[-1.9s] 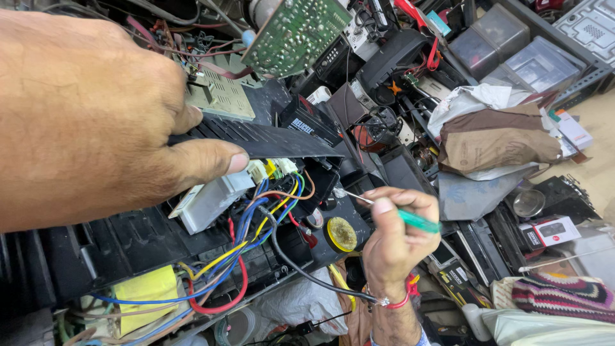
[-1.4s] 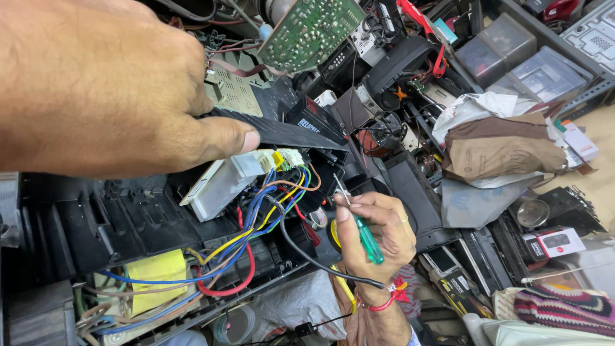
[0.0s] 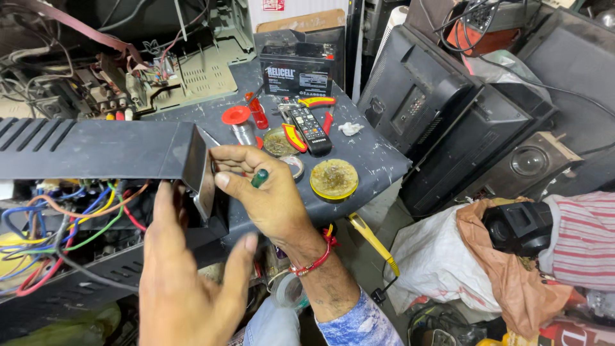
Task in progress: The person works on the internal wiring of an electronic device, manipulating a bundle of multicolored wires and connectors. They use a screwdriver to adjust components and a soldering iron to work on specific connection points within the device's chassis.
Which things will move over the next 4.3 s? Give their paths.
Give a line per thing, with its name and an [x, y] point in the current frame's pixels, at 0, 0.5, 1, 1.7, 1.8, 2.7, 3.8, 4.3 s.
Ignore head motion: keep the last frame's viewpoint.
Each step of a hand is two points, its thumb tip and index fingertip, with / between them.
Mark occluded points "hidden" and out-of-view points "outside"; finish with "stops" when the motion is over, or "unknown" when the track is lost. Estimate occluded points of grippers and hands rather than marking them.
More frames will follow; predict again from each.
green-handled screwdriver: [258, 179] [262, 181] [264, 185] [279, 198] [282, 202] [274, 221] [270, 212] [268, 214]
black vented plastic casing cover: [91, 151] [114, 146] [102, 131] [108, 145] [102, 153] [121, 154] [114, 156] [112, 152]
left hand: [248, 241]/[168, 186] [232, 196]/[209, 174] [231, 193]/[196, 181] [242, 202]/[209, 168] [241, 209]/[213, 175] [240, 220]/[221, 184] [227, 223]/[202, 187] [230, 230]/[211, 178]
right hand: [219, 175]/[213, 152] [228, 182]/[225, 163] [232, 185]/[231, 171] [244, 197]/[244, 182] [244, 203]/[248, 186] [245, 211]/[236, 201] [236, 212]/[268, 202] [244, 216]/[258, 203]

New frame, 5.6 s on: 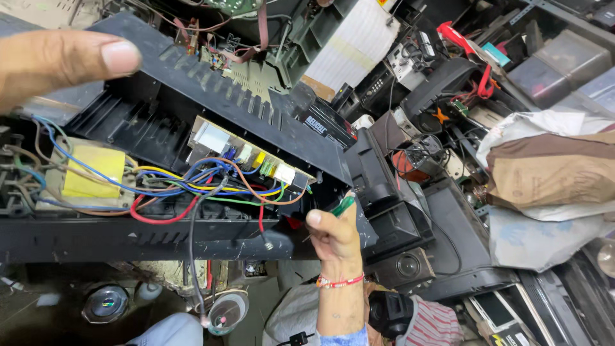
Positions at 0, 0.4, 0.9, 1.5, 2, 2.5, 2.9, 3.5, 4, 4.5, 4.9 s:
green-handled screwdriver: [341, 206] [332, 172] [335, 165] [342, 186] stops
black vented plastic casing cover: [211, 111] [193, 95] [173, 105] [175, 99] [174, 93] [157, 59] [146, 51] [152, 68] [173, 100] [169, 104] [187, 105]
circuit board with heatsink and multicolored wires: [250, 159] [250, 159] [250, 159] [250, 159] [250, 159] [235, 122] [237, 115] [239, 125] [239, 132] [239, 132] [245, 131]
left hand: [151, 144]/[150, 105] [144, 60]/[156, 36] [129, 51]/[143, 48] [129, 46]/[151, 46] [137, 53]/[144, 42] [125, 8]/outside [116, 12]/outside [107, 18]/[107, 9] [94, 16]/[118, 12] unknown
right hand: [312, 218]/[315, 182] [322, 179]/[319, 172] [329, 175]/[340, 164] [309, 212]/[326, 206] [228, 158]/[299, 142] [235, 123]/[289, 122] [239, 113]/[288, 114] [241, 123]/[288, 139] [325, 174]/[350, 165] [328, 163]/[316, 146] [329, 163]/[325, 147]

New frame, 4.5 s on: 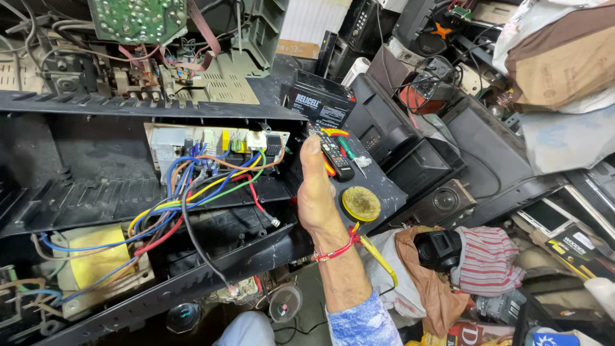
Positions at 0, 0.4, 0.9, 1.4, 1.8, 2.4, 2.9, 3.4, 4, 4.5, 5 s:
black vented plastic casing cover: [139, 149] [158, 141] [152, 154] [150, 143] [154, 142] [150, 141] [132, 133] [138, 132] [133, 139] [152, 128] [106, 131]
circuit board with heatsink and multicolored wires: [217, 149] [223, 146] [226, 148] [223, 145] [226, 146] [221, 142] [211, 141] [219, 141] [226, 143] [232, 141] [201, 142]
right hand: [316, 146]/[300, 128] [316, 145]/[310, 125] [316, 140]/[301, 120] [317, 136]/[289, 116] [321, 136]/[293, 116] [323, 141]/[290, 121] [302, 142]/[276, 127] [309, 115]/[260, 105] [316, 109]/[273, 97] [296, 120]/[261, 99] [280, 107]/[243, 104]

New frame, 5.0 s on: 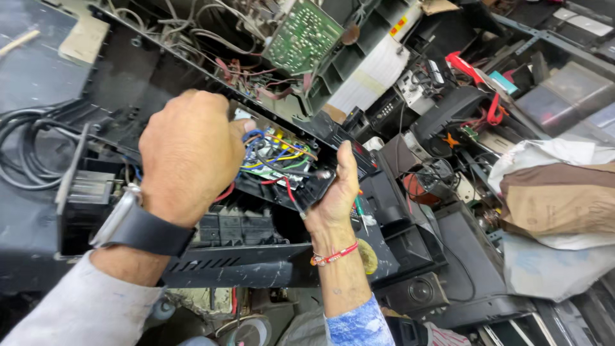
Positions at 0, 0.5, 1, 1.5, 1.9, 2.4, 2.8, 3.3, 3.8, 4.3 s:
left hand: [252, 129]/[221, 133] [248, 129]/[213, 129] [252, 129]/[214, 123] [255, 134]/[222, 122] [249, 130]/[218, 123] [248, 129]/[216, 125] [248, 132]/[213, 126] [246, 133]/[210, 129] [246, 133]/[212, 123] [246, 131]/[218, 129]
right hand: [348, 146]/[319, 134] [344, 150]/[319, 140] [348, 152]/[320, 139] [348, 151]/[317, 135] [350, 154]/[322, 136] [350, 153]/[324, 136] [350, 157]/[325, 140] [313, 184]/[307, 137] [302, 166]/[310, 136] [305, 164]/[311, 138]

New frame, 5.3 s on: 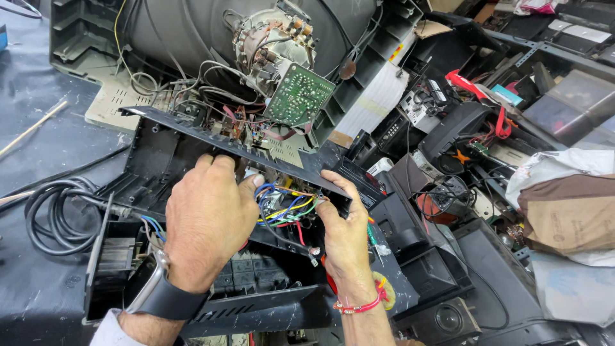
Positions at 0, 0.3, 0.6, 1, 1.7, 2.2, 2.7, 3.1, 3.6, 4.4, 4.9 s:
black vented plastic casing cover: [231, 168] [226, 165] [225, 163] [225, 168] [231, 190] [232, 167] [240, 169] [247, 175] [222, 174] [216, 158] [217, 162]
circuit board with heatsink and multicolored wires: [274, 197] [270, 196] [271, 198] [268, 201] [269, 196] [269, 196] [274, 198] [276, 201] [268, 199] [260, 193] [262, 192]
left hand: [257, 178]/[234, 180] [252, 178]/[232, 182] [255, 175]/[228, 179] [244, 186]/[227, 185] [260, 139]/[257, 134] [190, 211]/[127, 172] [233, 199]/[216, 169] [234, 193]/[217, 166] [229, 197]/[206, 157] [227, 191]/[199, 157] [227, 184]/[202, 151]
right hand: [317, 201]/[320, 174] [315, 203]/[318, 175] [313, 206]/[315, 178] [313, 203]/[315, 177] [313, 201]/[322, 177] [314, 204]/[322, 176] [316, 207]/[325, 177] [318, 207]/[325, 180] [314, 202]/[315, 187] [298, 214]/[306, 209] [296, 225]/[310, 209]

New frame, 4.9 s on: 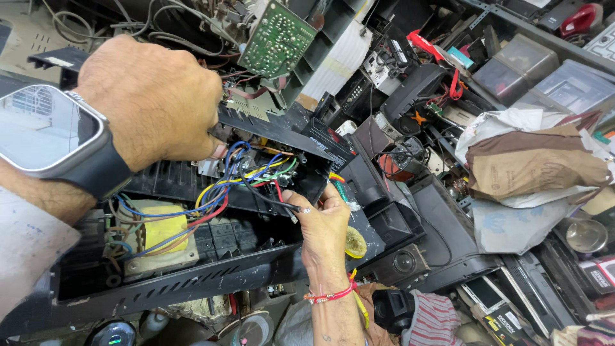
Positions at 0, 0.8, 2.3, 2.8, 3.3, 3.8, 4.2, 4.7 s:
black vented plastic casing cover: [197, 130] [204, 136] [201, 130] [197, 138] [195, 134] [206, 142] [206, 132] [205, 128]
circuit board with heatsink and multicolored wires: [248, 161] hidden [247, 169] [239, 170] [247, 164] [247, 164] [247, 164] hidden
right hand: [285, 195]/[298, 177] [286, 196]/[302, 178] [278, 203]/[294, 174] [282, 209]/[300, 173] [296, 220]/[301, 176] [305, 216]/[303, 171] [296, 188]/[295, 159] [287, 178]/[290, 140]

